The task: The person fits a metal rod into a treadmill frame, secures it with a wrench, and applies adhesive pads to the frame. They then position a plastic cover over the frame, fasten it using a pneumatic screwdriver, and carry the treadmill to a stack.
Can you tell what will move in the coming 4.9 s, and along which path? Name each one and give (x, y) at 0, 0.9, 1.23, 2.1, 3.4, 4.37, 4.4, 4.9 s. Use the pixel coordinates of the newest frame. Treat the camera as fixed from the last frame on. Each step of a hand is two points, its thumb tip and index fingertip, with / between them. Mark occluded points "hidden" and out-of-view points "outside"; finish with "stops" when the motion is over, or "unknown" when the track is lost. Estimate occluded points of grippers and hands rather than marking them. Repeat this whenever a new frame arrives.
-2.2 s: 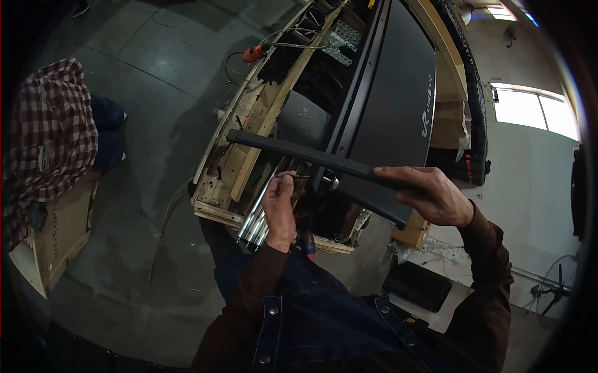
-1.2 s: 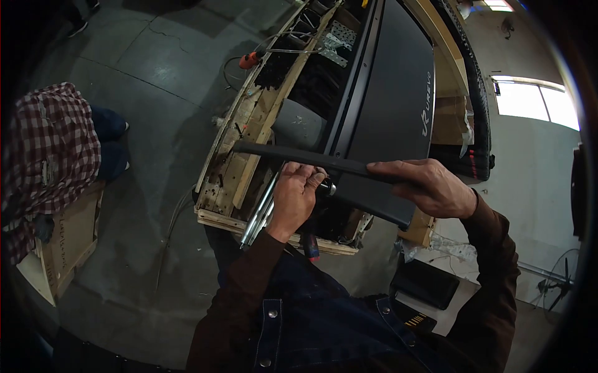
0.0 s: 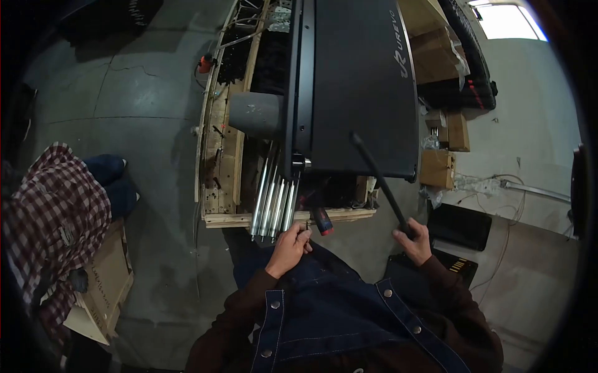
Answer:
long black strip: (383, 185) (349, 202) (316, 196) (433, 174) hidden hidden hidden hidden
small dark screw: (307, 227) (320, 261) (312, 271) (415, 204) hidden hidden hidden hidden
left hand: (309, 232)/(309, 233) (324, 264)/(318, 264) (318, 275)/(312, 273) (418, 205)/(414, 203) (423, 150)/(424, 148) (414, 160)/(413, 154) stops
right hand: (394, 234)/(401, 234) (351, 215)/(350, 211) (331, 222)/(328, 216) (445, 202)/(440, 205) (358, 104)/(352, 104) (326, 168)/(316, 155) (324, 169)/(314, 156) (323, 170)/(308, 149)

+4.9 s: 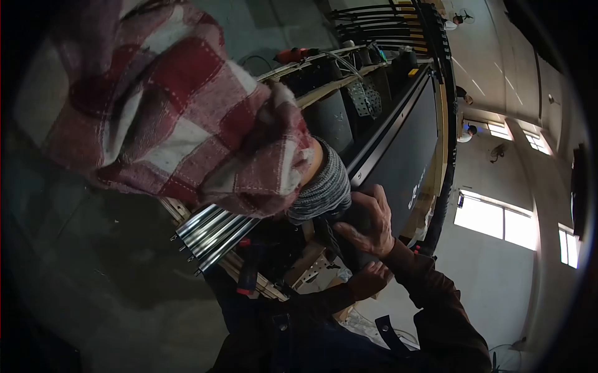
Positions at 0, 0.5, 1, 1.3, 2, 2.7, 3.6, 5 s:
small dark screw: hidden hidden (387, 261) (380, 292) (314, 278) hidden hidden hidden
black UREVO treadmill: (402, 163) (402, 163) (402, 163) (402, 163) (402, 163) (402, 163) (396, 122) (394, 124)
left hand: (383, 278)/(383, 273) (386, 274)/(385, 270) (384, 267)/(385, 264) (381, 293)/(380, 289) (317, 280)/(312, 280) (353, 269)/(349, 266) (437, 158)/(439, 152) (432, 143)/(433, 130)
right hand: (338, 227)/(350, 196) (342, 227)/(340, 209) (430, 268)/(431, 259) (396, 286)/(390, 286) (365, 268)/(362, 268) (378, 240)/(377, 240) (417, 148)/(418, 147) (417, 153)/(412, 150)

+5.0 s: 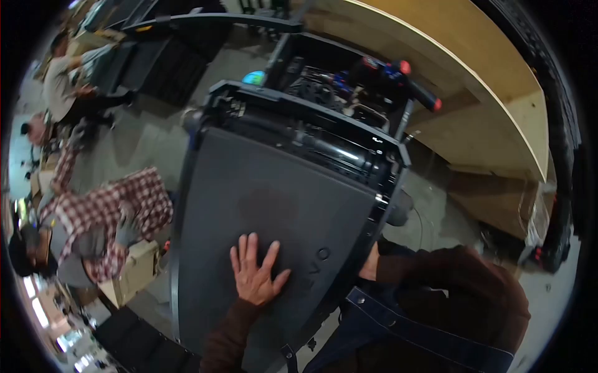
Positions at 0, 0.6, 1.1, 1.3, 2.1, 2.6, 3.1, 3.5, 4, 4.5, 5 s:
black UREVO treadmill: (276, 224) (280, 236) (314, 363) outside outside outside outside outside outside outside outside
left hand: (287, 269)/(275, 244) (193, 272)/(196, 270) outside outside outside outside outside outside outside outside (358, 370)/(356, 370)

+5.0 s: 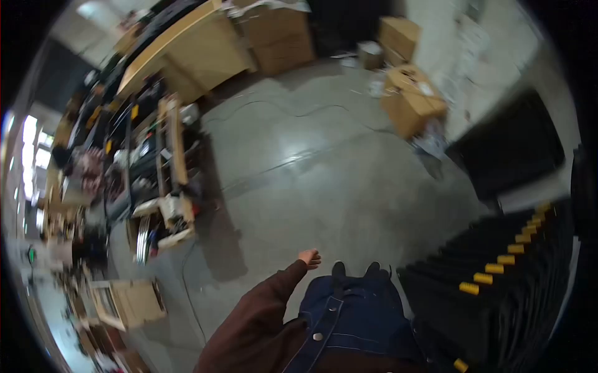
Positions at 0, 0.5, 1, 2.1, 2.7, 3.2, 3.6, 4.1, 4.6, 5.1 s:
white perforated adhesive pad sheet: hidden (171, 211) (171, 211) (171, 211) (149, 183) (142, 151) (137, 130) (145, 118) (144, 121) (139, 137)
left hand: (316, 247)/(319, 253) (252, 236)/(257, 238) (222, 189)/(226, 190) (164, 205)/(162, 212) (139, 189)/(141, 192) (135, 151)/(138, 148) (133, 130)/(136, 128) (139, 117)/(141, 118) (137, 118)/(139, 121) (140, 132)/(140, 135)
right hand: (408, 297)/(404, 300) (393, 145)/(395, 147) (231, 110)/(235, 111) (152, 142)/(153, 143) (141, 158)/(138, 166) (135, 143)/(133, 144) (134, 120)/(131, 121) (131, 110)/(133, 110) (133, 110)/(132, 111) (136, 129)/(133, 130)

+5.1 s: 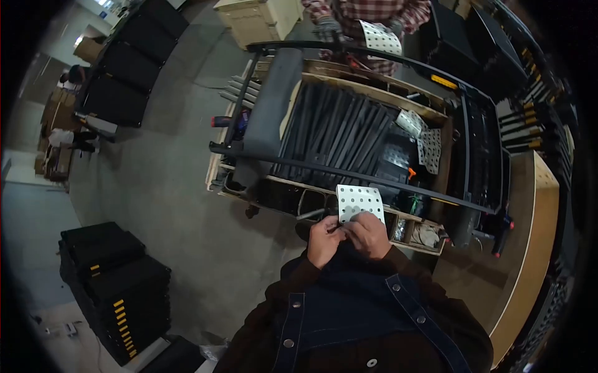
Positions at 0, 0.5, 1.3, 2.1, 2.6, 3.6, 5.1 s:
white perforated adhesive pad sheet: (360, 205) (284, 218) (263, 212) (260, 233) (308, 225) (375, 168) (429, 229)
white perforated adhesive pad sheet: (381, 37) (381, 37) (381, 37) (381, 37) (395, 142) (370, 182) (408, 221)
bunch of used perforated backing sheets: (421, 138) (421, 138) (421, 138) (421, 138) (421, 138) (421, 138) (444, 235)
left hand: (344, 228)/(347, 220) (277, 235)/(281, 231) (261, 226)/(266, 224) (253, 244)/(255, 245) (291, 231)/(291, 234) (376, 168)/(372, 164) (425, 233)/(430, 224)
right hand: (347, 233)/(348, 227) (321, 153)/(327, 157) (263, 234)/(261, 231) (235, 144)/(241, 141) (403, 139)/(411, 132) (413, 142)/(422, 130) (483, 244)/(479, 230)

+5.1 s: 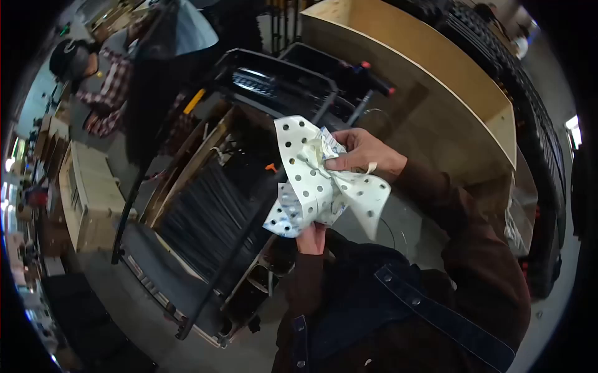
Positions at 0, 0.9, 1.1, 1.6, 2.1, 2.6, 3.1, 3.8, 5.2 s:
white perforated adhesive pad sheet: (294, 213) (538, 196) (539, 191) hidden hidden hidden hidden hidden hidden
white perforated adhesive pad sheet: (313, 191) (553, 188) (546, 189) hidden hidden hidden hidden hidden hidden
bunch of used perforated backing sheets: (332, 168) (537, 181) (538, 189) hidden hidden hidden hidden hidden hidden
long black strip: hidden hidden hidden hidden hidden hidden (300, 247) (195, 179) hidden
treadmill deck board with belt: (168, 61) (168, 61) (168, 61) (168, 61) (168, 61) (168, 61) (168, 61) (172, 176) (185, 183)
left hand: (310, 204)/(307, 191) (535, 196)/(534, 192) (515, 202)/(512, 201) (337, 295)/(344, 295) (297, 317)/(297, 314) (314, 357)/(317, 356) (129, 275)/(135, 251) (117, 223)/(125, 214) (188, 234)/(194, 231)
right hand: (326, 162)/(314, 154) (545, 191)/(548, 187) (535, 195)/(542, 193) (517, 160)/(517, 155) (270, 254)/(278, 252) (249, 241)/(251, 238) (360, 244)/(371, 248) (216, 199)/(205, 184) (277, 110)/(277, 115)

